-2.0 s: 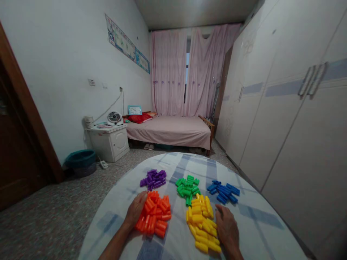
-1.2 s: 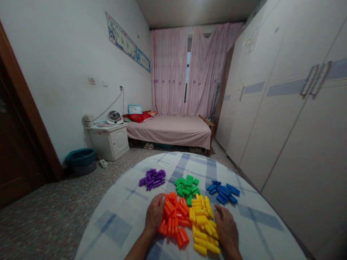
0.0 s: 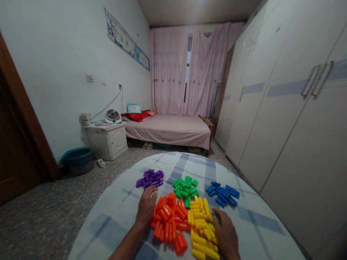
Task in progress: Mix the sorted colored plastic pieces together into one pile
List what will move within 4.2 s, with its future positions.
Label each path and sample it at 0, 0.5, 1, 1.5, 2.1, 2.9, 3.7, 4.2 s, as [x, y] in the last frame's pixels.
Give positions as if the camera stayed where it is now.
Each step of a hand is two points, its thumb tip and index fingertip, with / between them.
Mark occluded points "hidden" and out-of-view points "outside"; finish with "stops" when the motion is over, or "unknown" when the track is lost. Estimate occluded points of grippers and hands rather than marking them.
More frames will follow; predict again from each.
orange plastic pieces: [170, 220] [170, 220] [170, 220] [170, 220] [170, 220] [170, 220] [170, 220] [171, 230]
purple plastic pieces: [151, 178] [154, 179] [157, 180] [163, 186] [164, 190] [167, 191] [171, 194] [173, 192]

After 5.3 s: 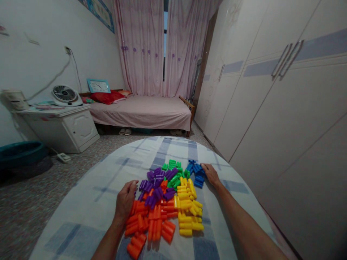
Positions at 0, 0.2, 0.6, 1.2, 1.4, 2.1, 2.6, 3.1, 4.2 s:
orange plastic pieces: [151, 220] [151, 220] [151, 220] [151, 220] [151, 220] [151, 220] [153, 225] [155, 235] [152, 218]
purple plastic pieces: [156, 185] [156, 185] [156, 185] [156, 185] [156, 185] [156, 185] [156, 185] [154, 177] [153, 178]
yellow plastic pieces: [188, 207] [188, 207] [188, 207] [188, 207] [188, 207] [191, 228] [189, 222] [188, 231] [180, 214]
blue plastic pieces: [196, 172] [194, 177] [188, 182] [178, 186] [178, 186] [173, 201] [175, 199] [171, 202] [171, 218]
left hand: [136, 183]/[139, 182] [136, 182]/[139, 182] [137, 182]/[140, 183] [137, 182]/[141, 183] [137, 182]/[141, 183] [137, 183]/[140, 184] [144, 205]/[140, 193] [162, 190]/[160, 185] [166, 244]/[158, 207]
right hand: [203, 165]/[201, 165] [197, 167]/[194, 168] [186, 171]/[182, 170] [183, 160]/[183, 159] [179, 163]/[177, 166] [175, 203]/[172, 192] [195, 197]/[195, 187] [175, 186]/[175, 181] [176, 231]/[181, 202]

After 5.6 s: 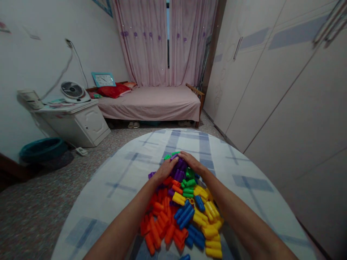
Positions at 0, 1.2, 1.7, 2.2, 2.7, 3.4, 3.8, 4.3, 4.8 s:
orange plastic pieces: [162, 217] [165, 216] [165, 231] [169, 208] [164, 195] [162, 200] [161, 203] [157, 203] [157, 203]
purple plastic pieces: [178, 171] [175, 201] [175, 203] [178, 243] [175, 213] [180, 202] stops
green plastic pieces: [188, 183] [185, 181] [182, 168] [183, 171] [183, 171] [180, 165] [180, 164] [173, 162] [173, 162]
yellow plastic pieces: [207, 216] [201, 222] [191, 212] [193, 204] [203, 209] [208, 211] [198, 213] [194, 212] [194, 212]
blue plastic pieces: [189, 219] [183, 233] [180, 244] outside [189, 222] [190, 218] [181, 215] stops
left hand: [179, 158]/[182, 160] [157, 201]/[156, 188] [168, 182]/[171, 175] [173, 257]/[179, 230] [174, 236]/[178, 210] [149, 187]/[149, 176] [150, 187]/[153, 177] [142, 184]/[147, 178] outside/[149, 259]
right hand: [178, 155]/[175, 159] [208, 195]/[207, 184] [189, 182]/[186, 176] [186, 258]/[181, 229] [184, 245]/[175, 221] [224, 202]/[224, 190] [207, 178]/[206, 169] [199, 167]/[197, 161] [200, 259]/[196, 213]

